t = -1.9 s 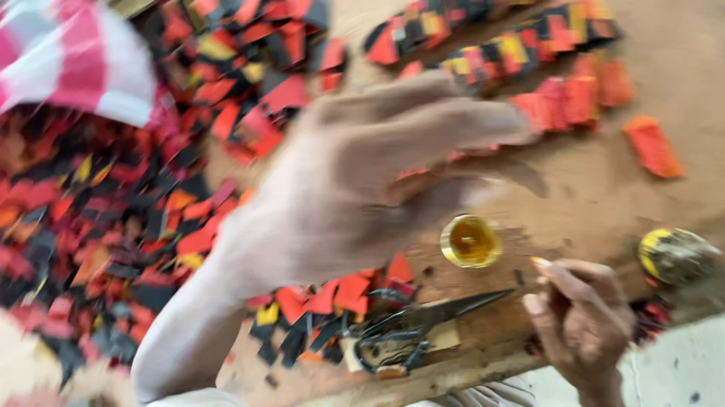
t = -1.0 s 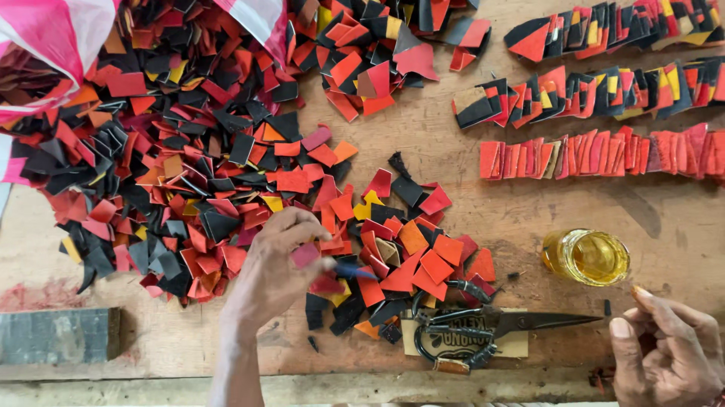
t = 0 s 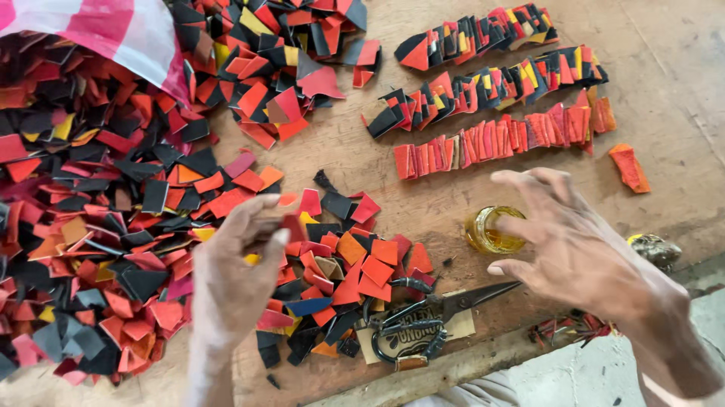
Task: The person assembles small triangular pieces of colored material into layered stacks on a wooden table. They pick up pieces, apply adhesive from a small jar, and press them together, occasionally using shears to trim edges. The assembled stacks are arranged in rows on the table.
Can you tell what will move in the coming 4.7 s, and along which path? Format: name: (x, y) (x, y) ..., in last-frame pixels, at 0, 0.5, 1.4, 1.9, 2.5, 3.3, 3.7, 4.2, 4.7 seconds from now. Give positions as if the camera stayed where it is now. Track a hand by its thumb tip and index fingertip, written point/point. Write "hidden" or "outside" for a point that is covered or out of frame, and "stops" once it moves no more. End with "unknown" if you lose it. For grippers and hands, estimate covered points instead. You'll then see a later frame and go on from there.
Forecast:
small red scrap piece: (290, 226) (376, 229) (422, 270) (413, 251) (400, 250) (409, 268) (409, 273) (406, 271) (376, 234)
left hand: (284, 233)/(273, 198) (370, 248)/(370, 219) (411, 276)/(414, 246) (403, 261)/(404, 232) (388, 255)/(381, 222) (404, 258)/(395, 227) (402, 258)/(393, 225) (399, 259)/(390, 222) (384, 243)/(365, 205)
right hand: (494, 275)/(498, 229) (528, 281)/(529, 241) (438, 311)/(447, 262) (446, 347)/(435, 321) (493, 267)/(491, 227) (434, 318)/(431, 249) (425, 310)/(423, 255) (419, 311)/(415, 260) (454, 334)/(446, 310)

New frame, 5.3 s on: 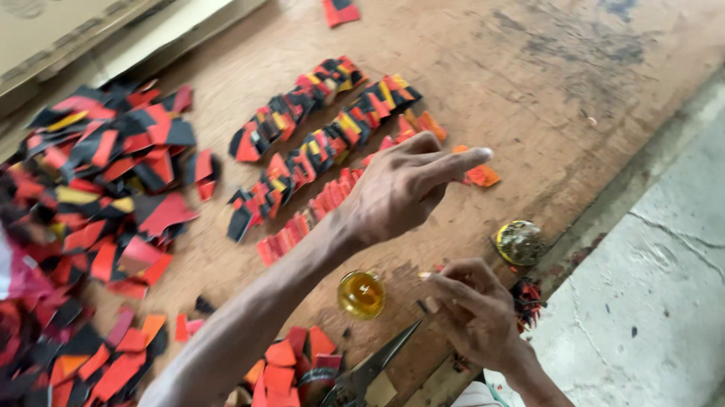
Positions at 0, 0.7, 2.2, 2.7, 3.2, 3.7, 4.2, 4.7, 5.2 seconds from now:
black shears: (360, 375) (360, 375) (350, 357) (342, 361) (394, 320) (409, 306) (403, 311) (412, 318) (362, 348)
small red scrap piece: (359, 257) (465, 168) stops
small heap of colored scraps: (278, 367) (278, 367) (278, 367) (278, 367) (230, 369) (181, 403) (180, 391) (229, 362) (191, 384)
left hand: (444, 181)/(486, 148) (450, 185)/(495, 120) outside/(300, 389) outside outside outside outside (308, 379)/(301, 331) (252, 390)/(231, 361)
right hand: (431, 300)/(429, 276) (446, 297)/(441, 272) (368, 388)/(335, 334) (365, 364)/(357, 304) (406, 332)/(385, 289) (427, 314)/(407, 267) (412, 318)/(399, 265) (435, 323)/(414, 275) (380, 347)/(360, 302)

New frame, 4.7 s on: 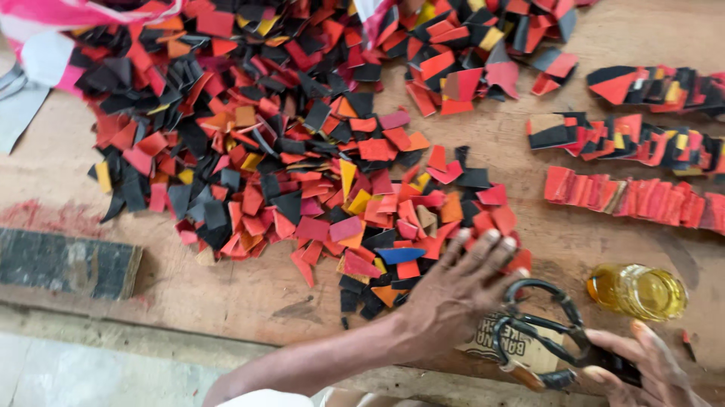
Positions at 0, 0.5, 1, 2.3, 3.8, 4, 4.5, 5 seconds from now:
black shears: (580, 344) (546, 326) (555, 339) stops
glass jar of adhesive: (637, 292) (637, 292) (637, 292) (598, 343) (554, 270) (560, 271) (573, 284) (570, 289)
crusted yellow jar lid: outside outside outside (629, 368) (564, 259) (568, 258) (589, 276) (592, 284)
left hand: (478, 299)/(517, 266) (454, 266)/(474, 235) (568, 328)/(580, 243) (605, 371)/(625, 335) (579, 293)/(577, 251) (581, 293)/(584, 251) (592, 309)/(598, 257) (585, 316)/(601, 269)
right hand: (600, 368)/(642, 322) (563, 340)/(596, 298) outside/(664, 374) outside (582, 281)/(612, 253) (586, 283)/(619, 258) (621, 321)/(633, 284) (638, 278)/(628, 281)

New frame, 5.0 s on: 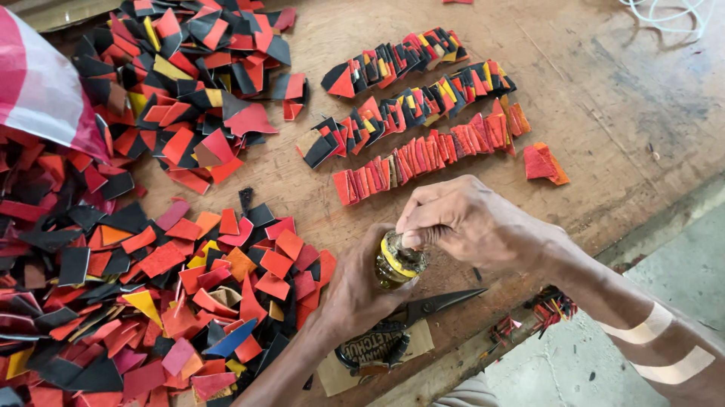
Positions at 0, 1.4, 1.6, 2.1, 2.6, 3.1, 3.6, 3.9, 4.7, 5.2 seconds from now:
glass jar of adhesive: (392, 267) (403, 273) (388, 262) (405, 279) (394, 251) (356, 259) (405, 253) (426, 232) (494, 249) (505, 235)
crusted yellow jar lid: (403, 252) (419, 261) (402, 251) (420, 274) (407, 243) (365, 246) (412, 241) (432, 222) (503, 242) (512, 233)
left hand: (414, 281)/(402, 236) (421, 290)/(408, 238) (409, 269)/(397, 228) (403, 280)/(406, 246) (418, 265)/(402, 235) (396, 260)/(378, 227) (450, 268)/(425, 213) (475, 250)/(446, 194) (514, 264)/(520, 201) (450, 316)/(452, 274)
right hand: (416, 233)/(412, 240) (423, 312)/(433, 252) (444, 258)/(436, 194) (451, 285)/(429, 254) (433, 301)/(405, 264) (410, 287)/(425, 257) (551, 275)/(548, 236) (508, 290)/(503, 251) (543, 339)/(538, 325) (535, 314)/(540, 281)

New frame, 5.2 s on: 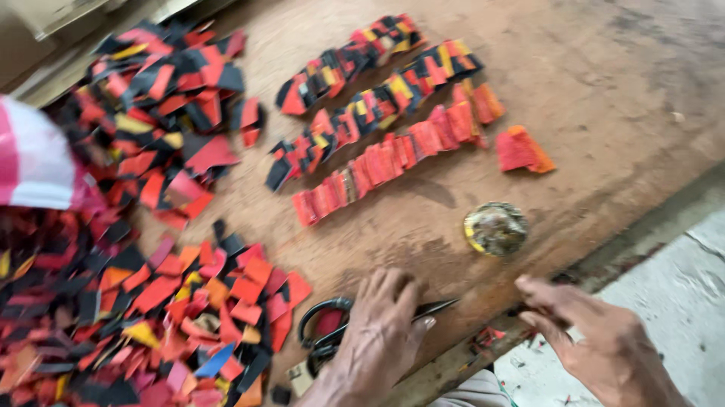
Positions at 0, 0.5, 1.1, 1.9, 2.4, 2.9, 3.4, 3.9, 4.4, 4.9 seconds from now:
black shears: (368, 326) (368, 329) (376, 319) (419, 253) (419, 253) (419, 253) (419, 253) (419, 253) (419, 253) (416, 260)
glass jar of adhesive: (489, 232) (513, 208) stops
crusted yellow jar lid: (497, 228) (529, 203) (517, 207) stops
printed cardboard piece: (323, 373) (323, 373) (323, 373) (323, 373) (323, 373) (323, 373) (323, 373) (323, 373) (323, 373) (363, 346)
small heap of colored scraps: (227, 305) (227, 305) (212, 312) (213, 318) (208, 307) (150, 335) (140, 340) (103, 359) (135, 332) (135, 332)
left hand: (426, 327)/(423, 283) (398, 322)/(387, 276) (288, 285)/(280, 273) (297, 346)/(294, 302) (293, 353)/(281, 322) (259, 366)/(229, 344) (248, 357)/(230, 334) (205, 353)/(185, 331) (208, 343)/(190, 337) (355, 386)/(325, 330)
right hand: (528, 318)/(530, 282) (498, 234)/(578, 178) (415, 316)/(380, 287) (357, 319)/(350, 263) (223, 294)/(209, 233) (146, 340)/(132, 274) (124, 331)/(113, 271) (92, 306)/(48, 295) (166, 273)/(118, 271) (416, 251)/(410, 239)

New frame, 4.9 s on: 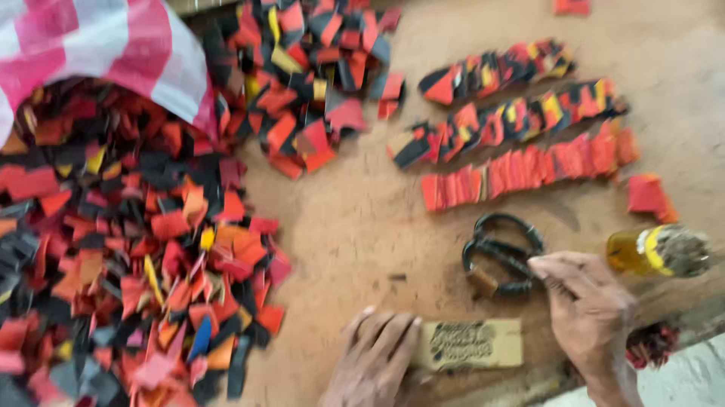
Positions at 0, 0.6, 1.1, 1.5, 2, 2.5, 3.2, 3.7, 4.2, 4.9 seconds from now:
black shears: (535, 275) (529, 270) (550, 286) (551, 295) (565, 291) stops
printed cardboard piece: (467, 345) (469, 351) (489, 343) (505, 343) (517, 339) (517, 339) (517, 339) (517, 339) (517, 339) hidden
short row of black, red and yellow pieces: (496, 71) (496, 71) (496, 71) (496, 71) (496, 71) (493, 70) (493, 62) (470, 50) (372, 231) (366, 252)
left hand: (436, 384)/(417, 321) (438, 380)/(414, 324) (459, 378)/(440, 333) (468, 381)/(455, 320) (454, 324)/(453, 283) (453, 105)/(466, 81) (474, 80)/(462, 52) (472, 68)/(452, 34) (359, 215)/(341, 206) (328, 232)/(324, 212)
right hand: (537, 266)/(538, 254) (518, 299)/(527, 259) (562, 303)/(555, 283) (575, 313)/(552, 291) (625, 220)/(631, 177) (525, 45)/(573, 48) (504, 52)/(540, 9) (466, 56)/outside (383, 319)/(368, 293) (386, 317)/(386, 310)

